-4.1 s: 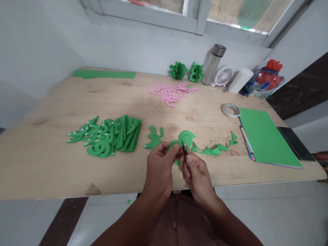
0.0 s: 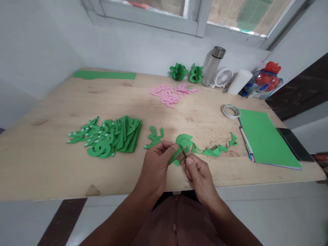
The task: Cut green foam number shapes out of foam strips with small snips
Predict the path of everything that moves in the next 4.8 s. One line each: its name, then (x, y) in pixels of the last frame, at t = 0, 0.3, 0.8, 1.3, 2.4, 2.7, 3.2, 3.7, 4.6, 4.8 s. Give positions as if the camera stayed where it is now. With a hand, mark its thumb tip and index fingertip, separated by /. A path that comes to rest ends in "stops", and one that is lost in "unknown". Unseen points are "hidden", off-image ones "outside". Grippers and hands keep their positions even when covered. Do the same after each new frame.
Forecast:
small black snips: (184, 154) (185, 155) (184, 156) (185, 157) (186, 156) (186, 157) (185, 158) (185, 159) (188, 160) (188, 161)
green foam number cutout: (181, 145) (182, 146) (180, 148) (181, 149) (181, 149) (181, 150) stops
right hand: (187, 157)/(181, 168) (187, 158)/(181, 168) (186, 159)/(181, 170) (187, 158)/(181, 169) (186, 157)/(188, 173) (186, 158)/(186, 172) (185, 159)/(190, 175) (186, 159)/(189, 175) (186, 158)/(186, 173) (187, 159)/(188, 174)

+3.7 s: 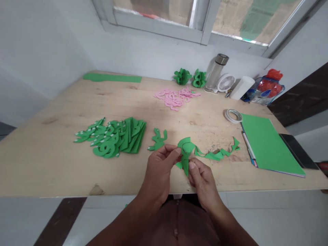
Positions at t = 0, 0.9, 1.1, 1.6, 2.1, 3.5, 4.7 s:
right hand: (190, 161)/(192, 177) (191, 160)/(189, 175) (191, 161)/(191, 177) (190, 162)/(190, 178) (192, 162)/(192, 178) (191, 162)/(184, 173) (190, 163)/(184, 173)

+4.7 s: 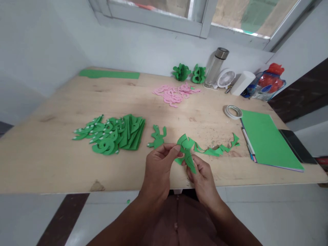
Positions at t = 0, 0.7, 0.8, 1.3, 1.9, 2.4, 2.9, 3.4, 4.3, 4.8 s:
small black snips: hidden hidden hidden hidden hidden hidden (198, 142) (208, 139) (199, 145) (189, 158)
green foam number cutout: (187, 152) (186, 153) (186, 153) (186, 153) (187, 152) (186, 150) (182, 167) (186, 147) (177, 144) (171, 138)
left hand: (182, 147)/(179, 149) (180, 145)/(177, 147) (180, 145)/(177, 147) (180, 146)/(177, 148) (181, 145)/(178, 148) (180, 145)/(176, 146) (183, 155)/(178, 157) (184, 156)/(179, 143) (186, 149)/(181, 154) (178, 142)/(173, 145)
right hand: (189, 159)/(183, 169) (188, 159)/(183, 170) (188, 158)/(183, 170) (187, 160)/(183, 170) (187, 159)/(184, 169) (187, 160)/(184, 169) (192, 150)/(190, 153) (198, 140)/(200, 149) (188, 147)/(191, 154) (194, 154)/(183, 164)

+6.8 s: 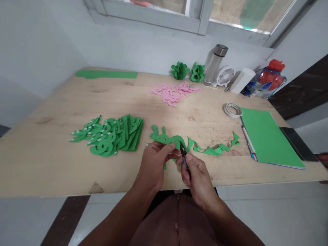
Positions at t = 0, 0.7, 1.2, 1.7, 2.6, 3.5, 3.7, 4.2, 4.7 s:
small black snips: (184, 158) (184, 157) (184, 158) (184, 158) (183, 158) (183, 159) (183, 159) (183, 164) (203, 154)
right hand: (187, 152)/(178, 164) (186, 153)/(178, 166) (186, 153)/(178, 167) (186, 153)/(177, 167) (186, 154)/(178, 167) (186, 155)/(177, 169) (185, 156)/(178, 170) (185, 158)/(177, 173) (197, 159)/(193, 166)

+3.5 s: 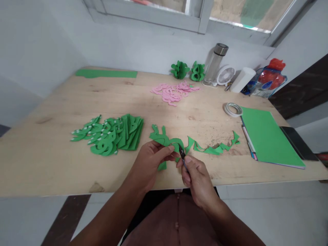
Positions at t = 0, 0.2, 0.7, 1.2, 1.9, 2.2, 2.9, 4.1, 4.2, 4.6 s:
small black snips: (183, 159) (183, 159) (183, 163) (203, 153) (206, 143) (211, 142) (205, 144) (200, 149) (200, 152) (192, 153)
green foam number cutout: (169, 142) (169, 142) (168, 143) (169, 141) (187, 142) (192, 140) (181, 145) (173, 150) (171, 149) (173, 151)
left hand: (178, 148)/(176, 151) (177, 148)/(175, 152) (177, 149)/(175, 151) (179, 147)/(175, 150) (197, 152)/(195, 158) (197, 151)/(192, 154) (187, 143)/(185, 137) (182, 142)/(178, 145) (181, 140)/(176, 143) (185, 141)/(180, 144)
right hand: (186, 155)/(177, 169) (185, 155)/(178, 170) (185, 157)/(177, 172) (198, 158)/(193, 165) (198, 146)/(201, 153) (202, 145)/(205, 151) (195, 149)/(200, 156) (202, 146)/(194, 156) (202, 150)/(194, 161) (195, 153)/(190, 165)

